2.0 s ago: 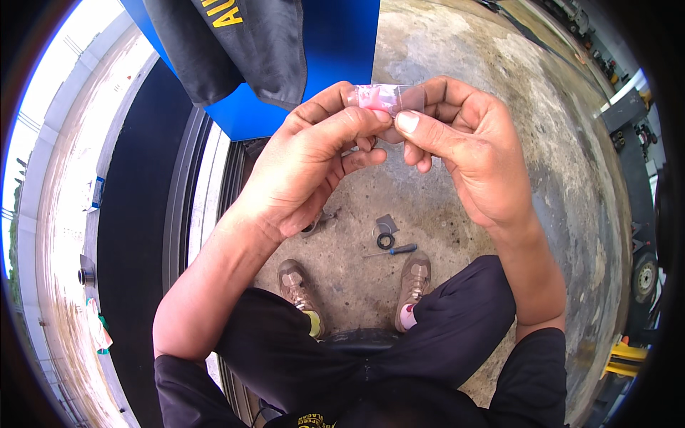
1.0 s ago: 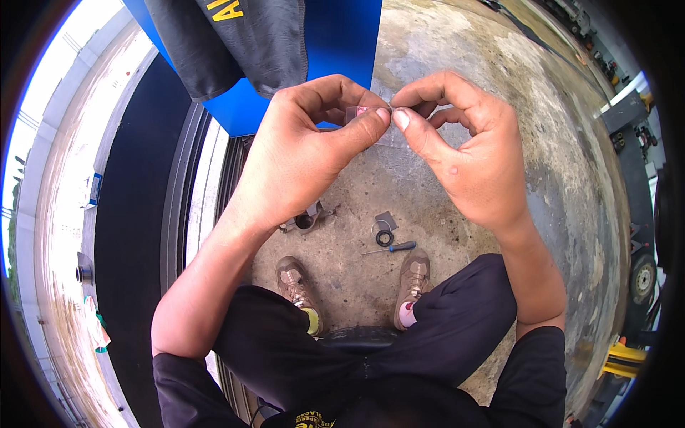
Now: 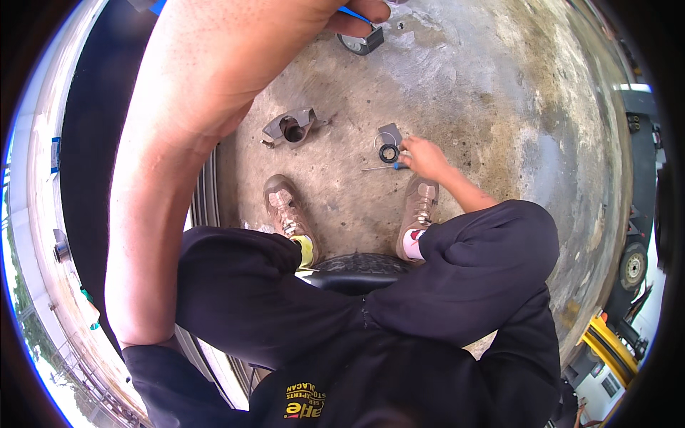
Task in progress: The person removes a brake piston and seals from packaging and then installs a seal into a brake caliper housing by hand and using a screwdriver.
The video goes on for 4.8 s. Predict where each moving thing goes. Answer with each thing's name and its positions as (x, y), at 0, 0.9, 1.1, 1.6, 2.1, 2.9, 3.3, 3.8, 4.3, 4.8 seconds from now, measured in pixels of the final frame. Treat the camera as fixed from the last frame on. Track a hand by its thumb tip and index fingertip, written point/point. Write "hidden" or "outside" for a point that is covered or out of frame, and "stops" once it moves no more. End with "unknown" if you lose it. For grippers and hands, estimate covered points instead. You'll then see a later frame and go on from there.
small clear packet of pink grease: outside outside outside outside outside outside outside outside outside (377, 63)
screwdriver with black and blue handle: (392, 166) (421, 145) (429, 149) (495, 39) (490, 70) (487, 54) (484, 46) (487, 44) (480, 43) (489, 57)
right hand: (405, 157)/(408, 150) (428, 158)/(420, 141) (435, 163)/(431, 148) (478, 9)/(457, 35) (497, 27)/(434, 85) (496, 20)/(448, 43) (484, 21)/(481, 75) (491, 19)/(478, 57) (477, 25)/(474, 67) (456, 28)/(449, 30)

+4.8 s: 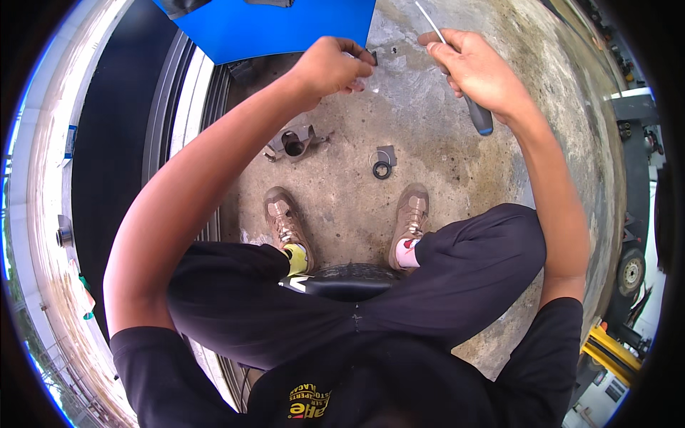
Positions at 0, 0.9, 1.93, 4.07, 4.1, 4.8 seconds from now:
small clear packet of pink grease: (364, 81) (366, 142) (364, 142) outside outside (391, 4)
screwdriver with black and blue handle: (458, 70) (383, 145) (379, 144) (394, 176) stops
left hand: (368, 71)/(364, 66) (369, 142)/(362, 135) (367, 141)/(357, 139) (344, 5)/outside (347, 4)/outside (409, 19)/(399, 28)
right hand: (427, 46)/(424, 50) (383, 158)/(381, 150) (380, 158)/(379, 148) (423, 19)/(425, 38) (413, 14)/(412, 33) (420, 2)/(410, 5)

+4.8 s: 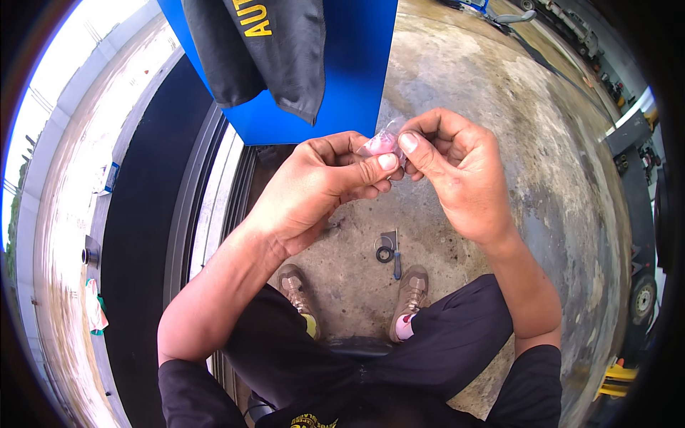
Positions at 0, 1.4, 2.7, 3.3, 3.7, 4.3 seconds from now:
small clear packet of pink grease: (385, 141) (376, 154) (380, 161) (382, 166) (381, 167) (375, 158)
left hand: (395, 156)/(390, 157) (381, 160)/(376, 167) (381, 163)/(371, 171) (385, 163)/(375, 178) (383, 164)/(376, 181) (375, 165)/(364, 173)
right hand: (403, 138)/(398, 139) (386, 150)/(379, 148) (385, 155)/(378, 150) (387, 157)/(381, 153) (384, 161)/(377, 156) (399, 164)/(382, 134)

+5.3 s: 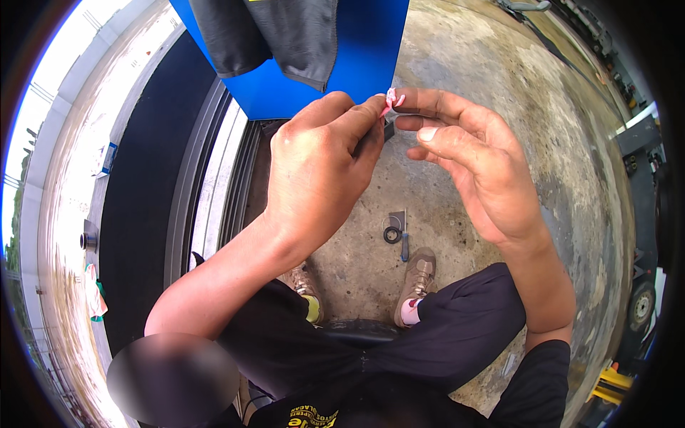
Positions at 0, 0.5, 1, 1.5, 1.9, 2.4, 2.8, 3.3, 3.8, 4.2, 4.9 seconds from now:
small clear packet of pink grease: (387, 112) (390, 117) (390, 131) (399, 136) (402, 139) (349, 76) (65, 167) (106, 159) hidden hidden hidden
silver metal brake piston: (89, 241) (89, 241) (89, 241) (89, 241) (89, 241) (89, 241) (89, 241) (89, 241) (89, 241) (90, 243) (76, 181)
left hand: (376, 125)/(380, 101) (393, 129)/(385, 124) (398, 127)/(389, 132) (400, 132)/(394, 135) (404, 131)/(396, 140) (326, 74)/(329, 78) (69, 162)/(67, 161) (101, 162)/(100, 156) (78, 208)/(79, 203) (94, 230)/(88, 235) (72, 175)/(91, 176)
right hand: (431, 130)/(397, 101) (434, 116)/(421, 80) (410, 121)/(405, 88) (415, 125)/(402, 114) (416, 130)/(401, 121) (458, 110)/(442, 81) (432, 110)/(420, 87) (408, 112)/(407, 91) (395, 111)/(391, 87) (407, 120)/(398, 91) (399, 161)/(353, 102)

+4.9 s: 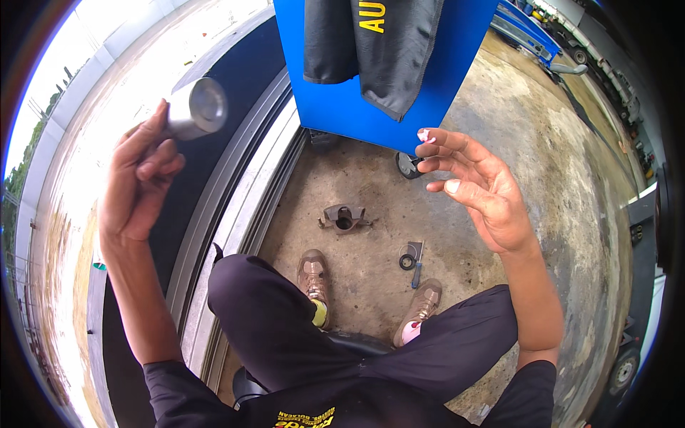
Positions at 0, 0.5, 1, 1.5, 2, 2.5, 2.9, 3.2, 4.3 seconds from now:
silver metal brake piston: (196, 109) (409, 169) (418, 173) (417, 182) (411, 182) (405, 181) (410, 178) (417, 173) (412, 180)
left hand: (156, 110)/(174, 120) (390, 152)/(394, 169) (401, 157)/(406, 175) (403, 165)/(406, 186) (393, 163)/(400, 184) (382, 163)/(390, 183) (390, 171)/(393, 181) stops
right hand: (455, 186)/(432, 138) (457, 216)/(439, 151) (459, 219)/(439, 161) (467, 208)/(444, 161) (467, 213)/(432, 178) (460, 212)/(421, 209) (464, 219)/(445, 157) (459, 223)/(438, 158) (458, 229)/(429, 187)

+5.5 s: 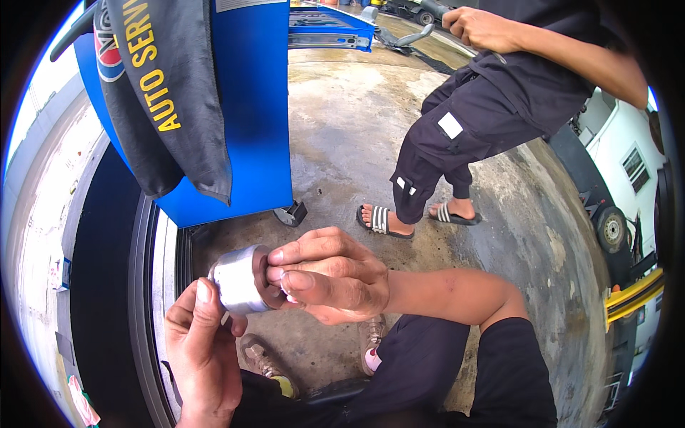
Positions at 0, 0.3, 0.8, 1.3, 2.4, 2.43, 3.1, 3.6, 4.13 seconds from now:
silver metal brake piston: (246, 280) (251, 261) (245, 261) (244, 259) (245, 258) (244, 259) (246, 254) (223, 277) (230, 272)
left hand: (201, 280)/(229, 290) (248, 306)/(245, 277) (247, 296)/(235, 266) (254, 298)/(242, 276) (213, 261)/(239, 259) (211, 261)/(237, 261) (206, 261)/(227, 265) (220, 285)/(227, 267) (231, 282)/(241, 258)
right hand: (281, 297)/(285, 281) (288, 279)/(315, 219) (280, 289)/(320, 194) (280, 289)/(320, 178) (301, 299)/(268, 257) (302, 299)/(268, 261) (300, 311)/(272, 275) (350, 285)/(230, 231) (358, 321)/(236, 251)

